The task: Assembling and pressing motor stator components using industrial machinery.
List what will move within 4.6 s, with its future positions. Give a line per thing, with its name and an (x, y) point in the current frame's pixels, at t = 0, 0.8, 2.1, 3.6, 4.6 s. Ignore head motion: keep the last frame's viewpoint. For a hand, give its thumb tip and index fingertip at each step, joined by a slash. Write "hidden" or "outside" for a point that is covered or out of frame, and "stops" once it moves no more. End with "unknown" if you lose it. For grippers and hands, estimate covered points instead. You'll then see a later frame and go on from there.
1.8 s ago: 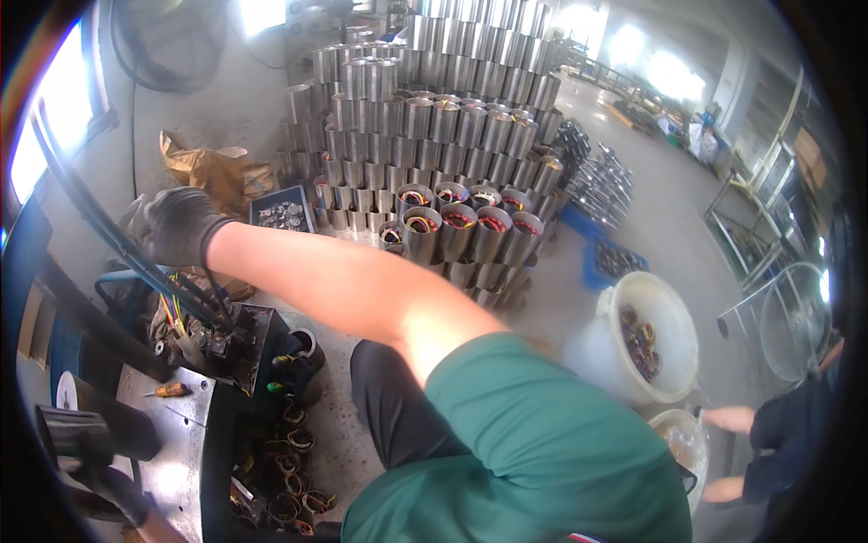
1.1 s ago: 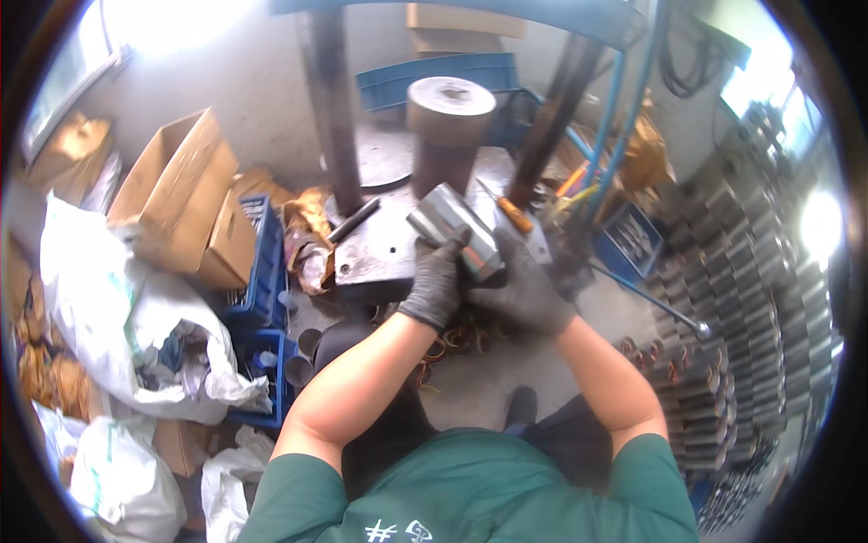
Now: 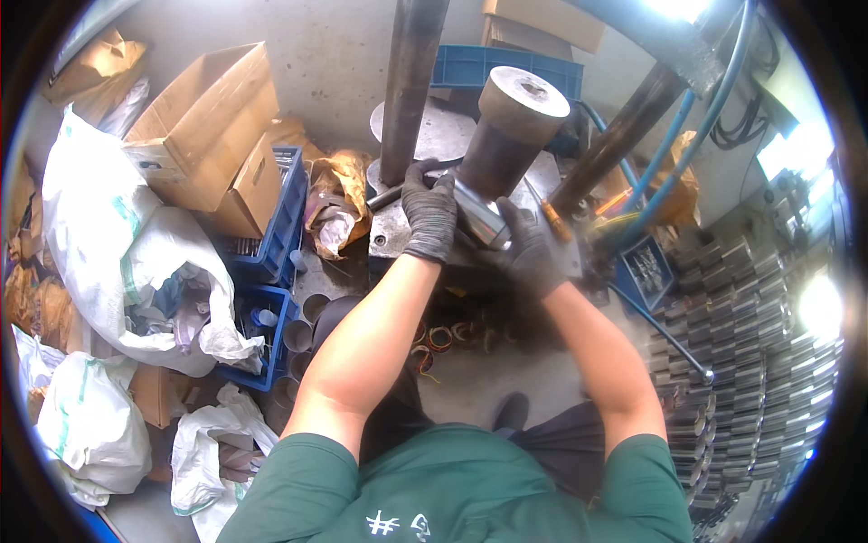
shiny steel motor housing: (476, 214) (480, 229) (478, 217) (519, 315) (715, 468)
grey metal pressing sleeve: hidden hidden (455, 181) (562, 76) (562, 76)
left hand: (449, 178)/(434, 163) (435, 165)/(435, 170) (451, 157)/(438, 150) (562, 285)/(573, 278) (519, 331)/(539, 336)
right hand: (477, 255)/(499, 201) (484, 274)/(510, 221) (481, 254)/(501, 205) (564, 271)/(545, 264) (727, 474)/(719, 477)

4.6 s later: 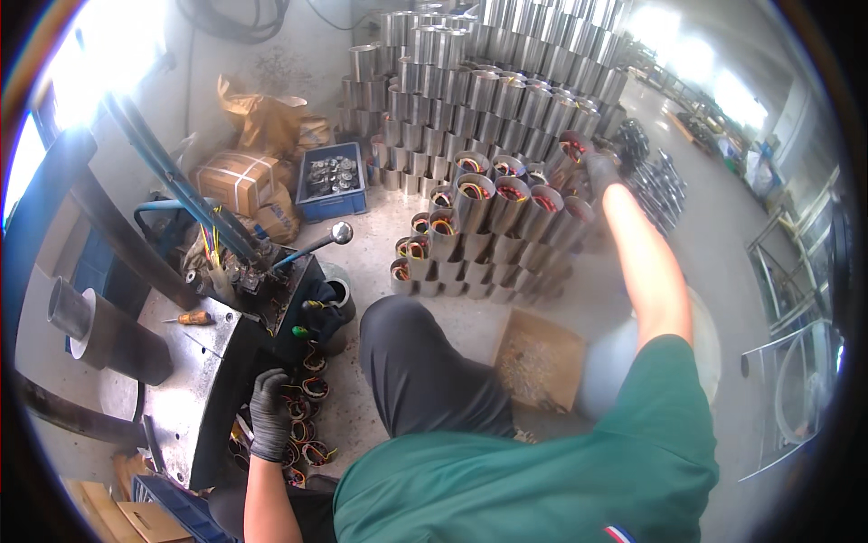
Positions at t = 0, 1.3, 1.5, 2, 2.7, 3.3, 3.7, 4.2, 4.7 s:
shiny steel motor housing: (566, 159) (548, 156) hidden hidden hidden hidden hidden hidden hidden
wound stator with coloured leads: hidden hidden hidden hidden (326, 458) (268, 357) (232, 318) (238, 348) (226, 344)
left hand: (278, 392)/(285, 377) (306, 418)/(302, 413) (308, 420)/(302, 411) (308, 455)/(299, 450) (349, 476)/(343, 472) (267, 369)/(268, 367) (218, 358)/(211, 350) (228, 349)/(211, 346) (193, 355)/(198, 344)
right hand: (580, 147)/(577, 158) (671, 320)/(670, 321) (663, 288)/(662, 291) (371, 368)/(360, 360) (318, 367)/(304, 362) (283, 356)/(267, 323) (233, 302)/(222, 314) (234, 337)/(227, 323) (229, 310)/(220, 333)

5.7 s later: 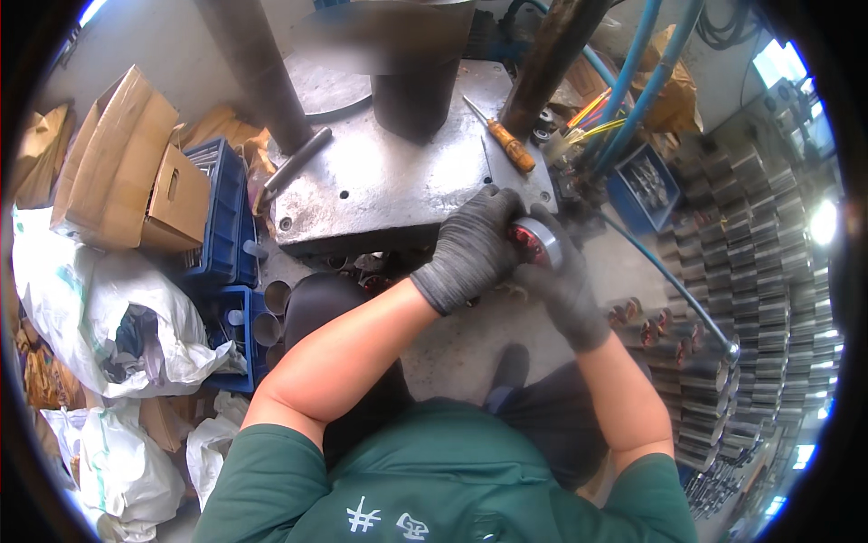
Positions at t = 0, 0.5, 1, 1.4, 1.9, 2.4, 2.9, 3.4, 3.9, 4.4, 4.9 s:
wound stator with coloured leads: (534, 244) (554, 241) (541, 260) (533, 249) (499, 209) (452, 161) (448, 156) (449, 153) (449, 153) (477, 168) (482, 182)
thin metal rod: (486, 157) (486, 157) (486, 157) (486, 157) (486, 157) (505, 164) (528, 172) (552, 182) (564, 211) (582, 261) (552, 269)
left hand: (517, 244)/(516, 214) (544, 268)/(539, 203) (529, 289)/(562, 210) (540, 287)/(548, 205) (506, 212)/(518, 183) (386, 149)/(491, 158) (380, 150)/(483, 161) (385, 146)/(484, 157) (385, 148)/(488, 158) (407, 175)/(485, 158) (395, 162)/(509, 166)
right hand: (513, 275)/(531, 209) (538, 276)/(552, 197) (542, 287)/(525, 204) (597, 213)/(572, 183) (520, 232)/(518, 202) (505, 234)/(499, 212) (510, 229)/(507, 214) (563, 189)/(564, 181) (553, 200)/(552, 195) (589, 289)/(592, 266) (548, 269)/(552, 263)

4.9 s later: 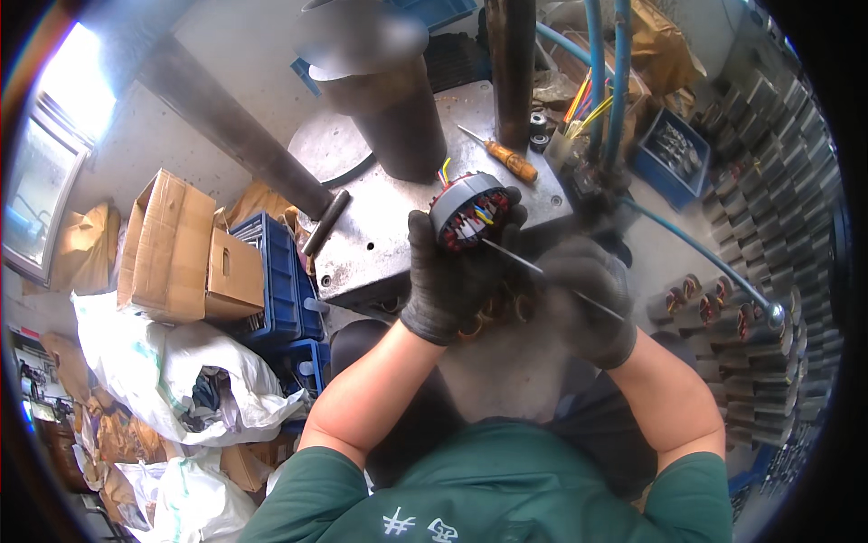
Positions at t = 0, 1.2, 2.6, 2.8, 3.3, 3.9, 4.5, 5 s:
wound stator with coloured leads: (471, 210) (450, 208) (451, 205) (488, 226) (452, 203) (446, 199) (470, 214) (449, 203)
thin metal rod: (549, 277) (481, 259) (515, 295) (534, 265) (511, 229) (538, 244) (534, 245) (543, 236)
left hand: (388, 215)/(495, 187) (377, 215)/(474, 186) (484, 211)/(420, 169) (516, 267)/(455, 184) (385, 199)/(473, 183) (373, 198)/(455, 179) (395, 204)/(472, 192) (390, 192)/(470, 187)
right hand: (549, 277)/(546, 271) (499, 306)/(487, 282) (522, 310)/(516, 301) (541, 274)/(537, 265) (523, 238)/(518, 223) (574, 238)/(557, 240) (509, 241)/(515, 238) (538, 222)/(528, 218)

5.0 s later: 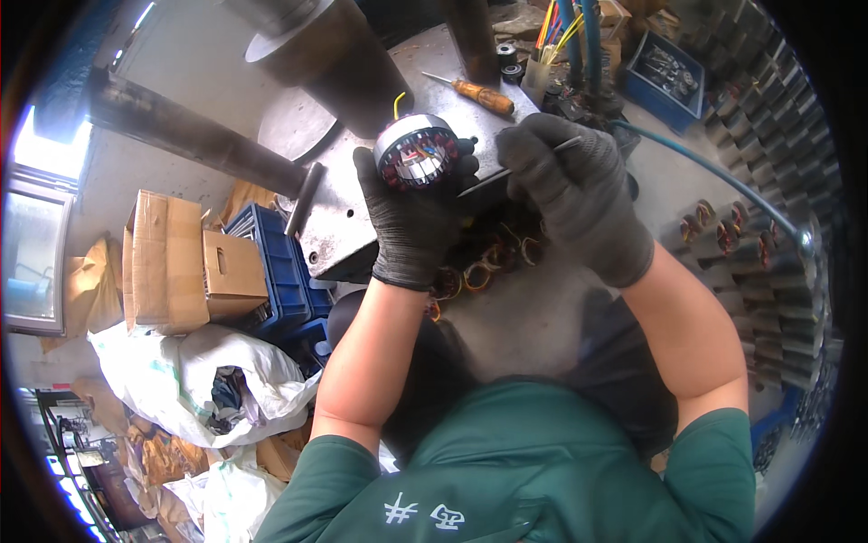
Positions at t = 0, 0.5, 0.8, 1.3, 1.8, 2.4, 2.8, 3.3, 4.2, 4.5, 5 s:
wound stator with coloured leads: (416, 152) (374, 141) (399, 155) (476, 170) (504, 188) (504, 191) (466, 118) outside outside outside outside
thin metal rod: (515, 167) (481, 133) (445, 137) stops
left hand: (349, 153)/(439, 131) (397, 148)/(380, 124) (448, 171)/(367, 134) (498, 186)/(427, 138) (529, 224)/(518, 176) (498, 215)/(500, 178) (451, 143)/(448, 104) outside outside outside outside
right hand: (506, 151)/(496, 150) (497, 121)/(492, 129) (484, 159)/(460, 136) (483, 165)/(463, 134) (515, 175)/(493, 147) (498, 158)/(480, 147) (510, 84)/(492, 75) (496, 124)/(486, 129) (493, 184)/(480, 175) (494, 197)/(485, 184) (504, 216)/(492, 200)

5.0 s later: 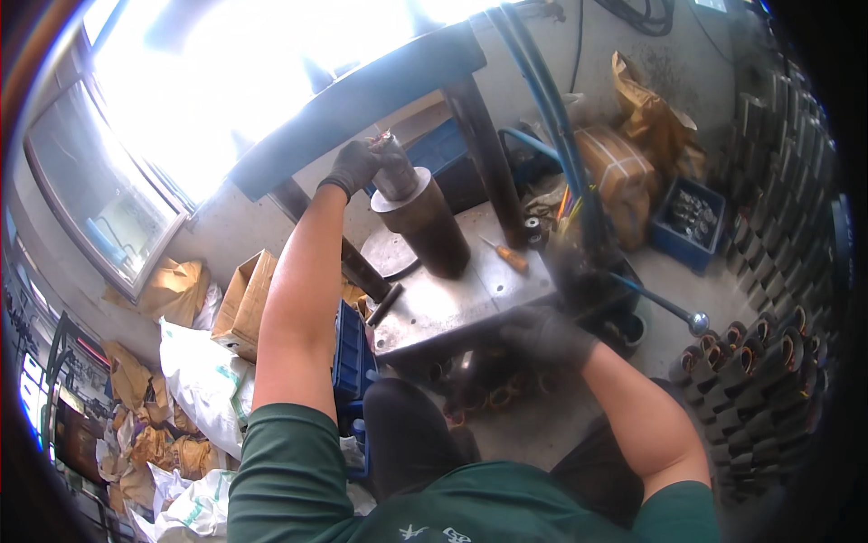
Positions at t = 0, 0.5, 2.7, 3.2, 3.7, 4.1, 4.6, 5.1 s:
shiny steel motor housing: hidden hidden (339, 295) (325, 153) (359, 118) (362, 120) (361, 123) (371, 125)
blue press lever with ball knob: (656, 299) (656, 299) (649, 221) (643, 217) (654, 224) (650, 231) (647, 242) (639, 280)
left hand: (399, 159)/(382, 156) (365, 173)/(351, 157) (317, 307)/(335, 280) (314, 136)/(307, 147) (352, 106)/(347, 110) (369, 108)/(347, 105) (371, 114)/(338, 108) (397, 149)/(375, 150)
right hand: (503, 334)/(502, 326) (538, 343)/(531, 329) (667, 167)/(678, 142) (656, 174)/(668, 144) (667, 174)/(673, 142) (657, 175)/(660, 154) (645, 188)/(648, 168) (656, 283)/(654, 256)

